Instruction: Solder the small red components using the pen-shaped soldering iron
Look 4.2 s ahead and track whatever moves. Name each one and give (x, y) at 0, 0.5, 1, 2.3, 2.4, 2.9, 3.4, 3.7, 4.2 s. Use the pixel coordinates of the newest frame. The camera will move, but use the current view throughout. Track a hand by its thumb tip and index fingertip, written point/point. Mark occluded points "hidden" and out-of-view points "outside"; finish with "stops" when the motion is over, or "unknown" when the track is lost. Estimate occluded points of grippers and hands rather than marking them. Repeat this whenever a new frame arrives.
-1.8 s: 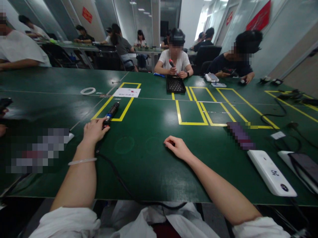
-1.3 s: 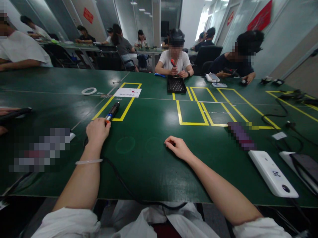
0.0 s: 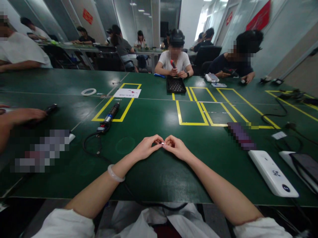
black and blue pen-shaped corded tool: (110, 117) (110, 117) (110, 117) (110, 117) (110, 117) (110, 117) (109, 117) (115, 118) (157, 129)
left hand: (163, 145)/(164, 143) (163, 145)/(165, 143) (163, 145)/(165, 143) (163, 146)/(164, 143) (163, 146)/(164, 144) (153, 135)/(153, 134) (111, 125)/(105, 121) (119, 128)/(113, 123) (157, 143)/(155, 130)

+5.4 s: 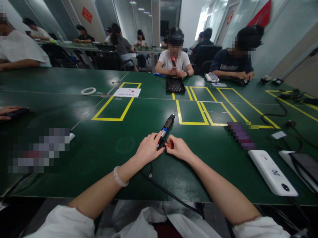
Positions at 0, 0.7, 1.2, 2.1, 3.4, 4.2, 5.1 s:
black and blue pen-shaped corded tool: (164, 132) (164, 132) (165, 132) (163, 130) (108, 115) stops
small red component: (165, 144) (166, 144) (166, 145) (159, 143) hidden (162, 144) (164, 143)
left hand: (163, 147)/(164, 132) (162, 148)/(164, 132) (162, 148)/(164, 132) (161, 144)/(162, 131) (109, 126)/(104, 124) (163, 147)/(164, 142) (164, 145)/(165, 142)

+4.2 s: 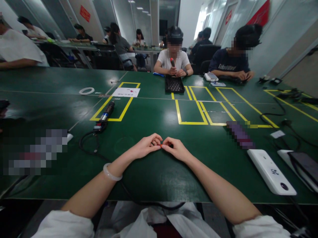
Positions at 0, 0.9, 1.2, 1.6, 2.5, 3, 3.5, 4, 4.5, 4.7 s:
black and blue pen-shaped corded tool: (105, 116) (105, 116) (105, 116) (105, 116) (105, 116) (105, 116) (104, 116) (105, 116) (112, 117) (132, 121)
left hand: (162, 147)/(163, 142) (163, 145)/(164, 142) (163, 144)/(164, 143) (162, 143)/(162, 143) (108, 123)/(101, 119) (108, 123)/(101, 119) (110, 120)/(100, 118) (108, 123)/(102, 117) (117, 125)/(111, 119) (134, 128)/(131, 120)

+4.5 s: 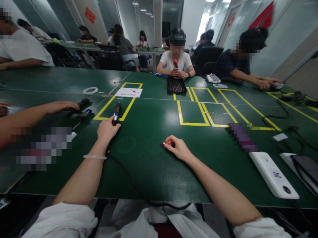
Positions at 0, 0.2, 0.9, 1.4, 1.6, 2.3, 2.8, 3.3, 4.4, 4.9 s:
black and blue pen-shaped corded tool: (116, 116) (135, 120) (164, 129) (165, 130) (166, 130) (165, 129) (158, 126) (117, 116) (107, 114) (109, 115)
small red component: (163, 144) (163, 145) (168, 141) (167, 141) (167, 142) (165, 141) (155, 136) (114, 124) hidden (143, 124)
left hand: (120, 124)/(115, 118) (137, 128)/(134, 120) (163, 141)/(164, 129) (165, 145)/(166, 131) (166, 145)/(167, 132) (168, 143)/(165, 131) (158, 138)/(155, 126) (119, 125)/(112, 119) (107, 122)/(101, 123) (143, 128)/(144, 124)
right hand: (165, 145)/(165, 144) (165, 145)/(166, 144) (168, 143)/(170, 142) (168, 143)/(170, 143) (168, 143)/(169, 141) (172, 144)/(168, 140) (174, 144)/(169, 140) (172, 144)/(168, 141) (170, 144)/(167, 143) (169, 144)/(166, 143)

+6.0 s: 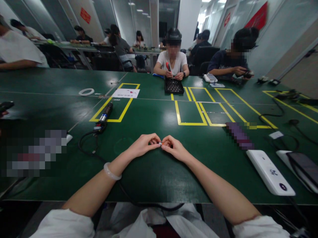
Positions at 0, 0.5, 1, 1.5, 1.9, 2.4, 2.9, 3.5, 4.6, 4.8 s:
black and blue pen-shaped corded tool: (104, 117) (104, 117) (104, 117) (104, 117) (104, 117) (105, 117) (141, 122) (158, 130) stops
small red component: (161, 144) (161, 143) (162, 146) (161, 146) (160, 147) (160, 146) (161, 144) (163, 141) (157, 140) (155, 140)
left hand: (161, 146)/(161, 144) (160, 145)/(161, 143) (161, 146)/(160, 147) (144, 129)/(143, 129) (106, 124)/(100, 121) (109, 124)/(101, 121) (142, 131)/(138, 126) (159, 144)/(158, 131) (160, 141)/(158, 130) (158, 141)/(155, 130)

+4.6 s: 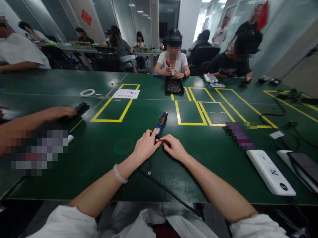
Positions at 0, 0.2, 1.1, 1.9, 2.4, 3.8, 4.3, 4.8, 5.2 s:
black and blue pen-shaped corded tool: (159, 128) (158, 128) (110, 116) (104, 116) (104, 117) (104, 117) (103, 117) (131, 120) (160, 129)
small red component: (157, 140) (155, 140) hidden (101, 122) (160, 143) (161, 142) (162, 142) (162, 141) (164, 140)
left hand: (160, 141)/(158, 130) (158, 141)/(155, 130) (110, 125)/(104, 119) (105, 122)/(100, 122) (160, 144)/(163, 132) (161, 144)/(162, 141) (107, 129)/(98, 123) (135, 132)/(129, 124) (159, 145)/(159, 133)
right hand: (165, 145)/(159, 142) (166, 144)/(161, 142) (166, 144)/(162, 143) (166, 144)/(162, 144) (162, 148)/(160, 139) (162, 145)/(164, 143) (162, 144)/(164, 143) (163, 143)/(164, 140) (165, 142)/(166, 141)

